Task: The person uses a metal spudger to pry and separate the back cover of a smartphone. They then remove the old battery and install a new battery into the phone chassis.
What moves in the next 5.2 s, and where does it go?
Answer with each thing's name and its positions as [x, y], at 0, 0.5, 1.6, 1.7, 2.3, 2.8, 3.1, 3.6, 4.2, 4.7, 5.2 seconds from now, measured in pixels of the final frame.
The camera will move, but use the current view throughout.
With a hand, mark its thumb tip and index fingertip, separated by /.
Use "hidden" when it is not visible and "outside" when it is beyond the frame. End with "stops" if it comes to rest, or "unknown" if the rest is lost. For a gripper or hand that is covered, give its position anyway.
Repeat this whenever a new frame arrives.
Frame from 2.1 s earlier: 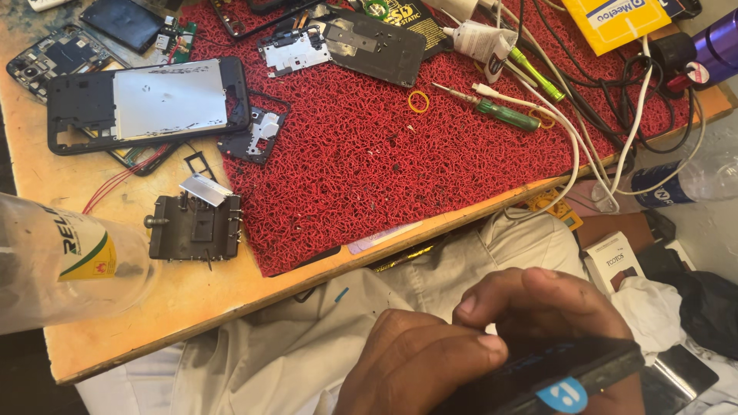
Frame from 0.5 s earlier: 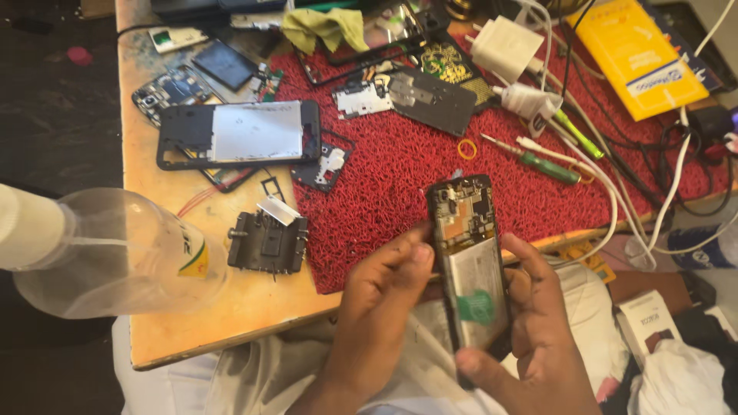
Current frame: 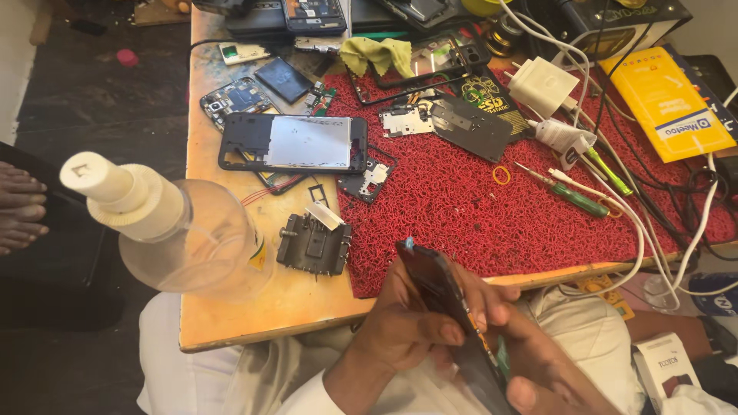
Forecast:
black smartphone with open back: [459, 329] [446, 326] [462, 334] [464, 334] [469, 337] [469, 338] [469, 339] [470, 339] [475, 310] [483, 299] [492, 299]
left hand: [461, 340]/[467, 307] [464, 336]/[469, 282] [489, 345]/[488, 290] [489, 345]/[488, 291] [494, 344]/[492, 296] [498, 346]/[499, 294] [497, 345]/[496, 292] [497, 345]/[497, 297] [503, 293]/[489, 267] [456, 229]/[492, 241] [447, 230]/[499, 251]
right hand: [519, 383]/[478, 309] [494, 360]/[496, 355] [511, 374]/[515, 373] [512, 375]/[516, 373] [521, 377]/[521, 374] [521, 377]/[520, 376] [521, 377]/[517, 376] [521, 378]/[520, 378] [538, 317]/[499, 302] [501, 356]/[468, 307] [499, 345]/[470, 310]

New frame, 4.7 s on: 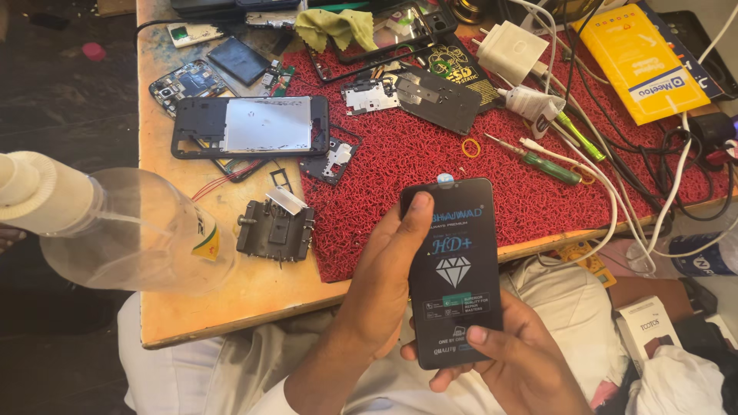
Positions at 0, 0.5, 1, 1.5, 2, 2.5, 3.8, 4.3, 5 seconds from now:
black smartphone with open back: [453, 272] [462, 271] [463, 273] [456, 275] [461, 268] [471, 213] [456, 241] [455, 239] [442, 229]
flat silver-white phone battery: hidden hidden hidden hidden hidden hidden [449, 261] [449, 260] [441, 247]
left hand: [417, 200]/[459, 211] [406, 201]/[465, 221] [408, 202]/[466, 223] [407, 203]/[455, 204] [418, 209]/[452, 193] [500, 272]/[447, 186] [420, 235]/[479, 241] [418, 233]/[478, 234] [404, 224]/[462, 216]
right hand: [474, 328]/[444, 281] [473, 317]/[446, 284] [478, 308]/[442, 291] [478, 322]/[442, 285] [476, 319]/[453, 275] [469, 292]/[485, 237] [496, 232]/[502, 218] [489, 230]/[494, 213] [470, 270]/[485, 248]

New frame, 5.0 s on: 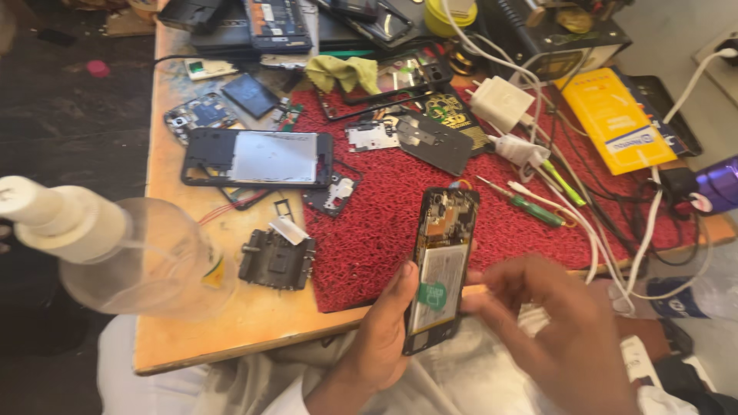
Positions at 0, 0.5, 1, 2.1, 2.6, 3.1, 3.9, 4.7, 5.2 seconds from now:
black smartphone with open back: [441, 269] [425, 258] [412, 259] [432, 267] [436, 251] [460, 244] [434, 239] [418, 236] [419, 237]
flat silver-white phone battery: [439, 286] [449, 290] [511, 210] [494, 210] stops
left hand: [405, 263]/[458, 257] [387, 251]/[439, 243] [365, 238]/[433, 218] [399, 256]/[445, 240] [412, 278]/[435, 227] [436, 295]/[444, 227] [415, 250]/[428, 253] [391, 251]/[414, 243] [395, 253]/[421, 249]
right hand: [467, 311]/[481, 290] [459, 296]/[458, 312] [550, 207]/[539, 211] [466, 257]/[465, 247] [432, 299]/[442, 295] [468, 264]/[460, 269] [425, 267]/[432, 262] [413, 271]/[420, 259] [418, 270]/[426, 249]

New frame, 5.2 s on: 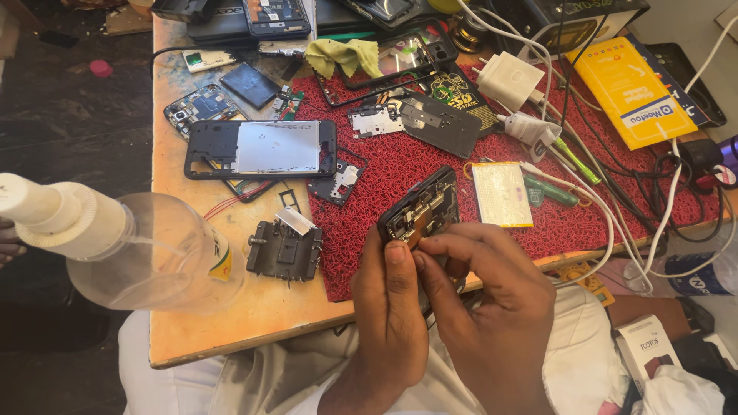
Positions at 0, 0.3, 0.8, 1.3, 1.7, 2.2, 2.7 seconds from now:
black smartphone with open back: [422, 228] [425, 235] [427, 235] [421, 241] [415, 231] [404, 249] [403, 257]
left hand: [398, 246]/[425, 240] [392, 255]/[424, 243] [411, 289]/[385, 261] [398, 275]/[416, 257] [387, 261]/[404, 228] [335, 227]/[404, 198] [343, 244]/[408, 217]
right hand: [423, 262]/[429, 240] [422, 271]/[428, 257] [424, 275]/[430, 259] [420, 279]/[423, 267] [412, 276]/[423, 270] [411, 290]/[416, 240] [433, 308]/[446, 295]

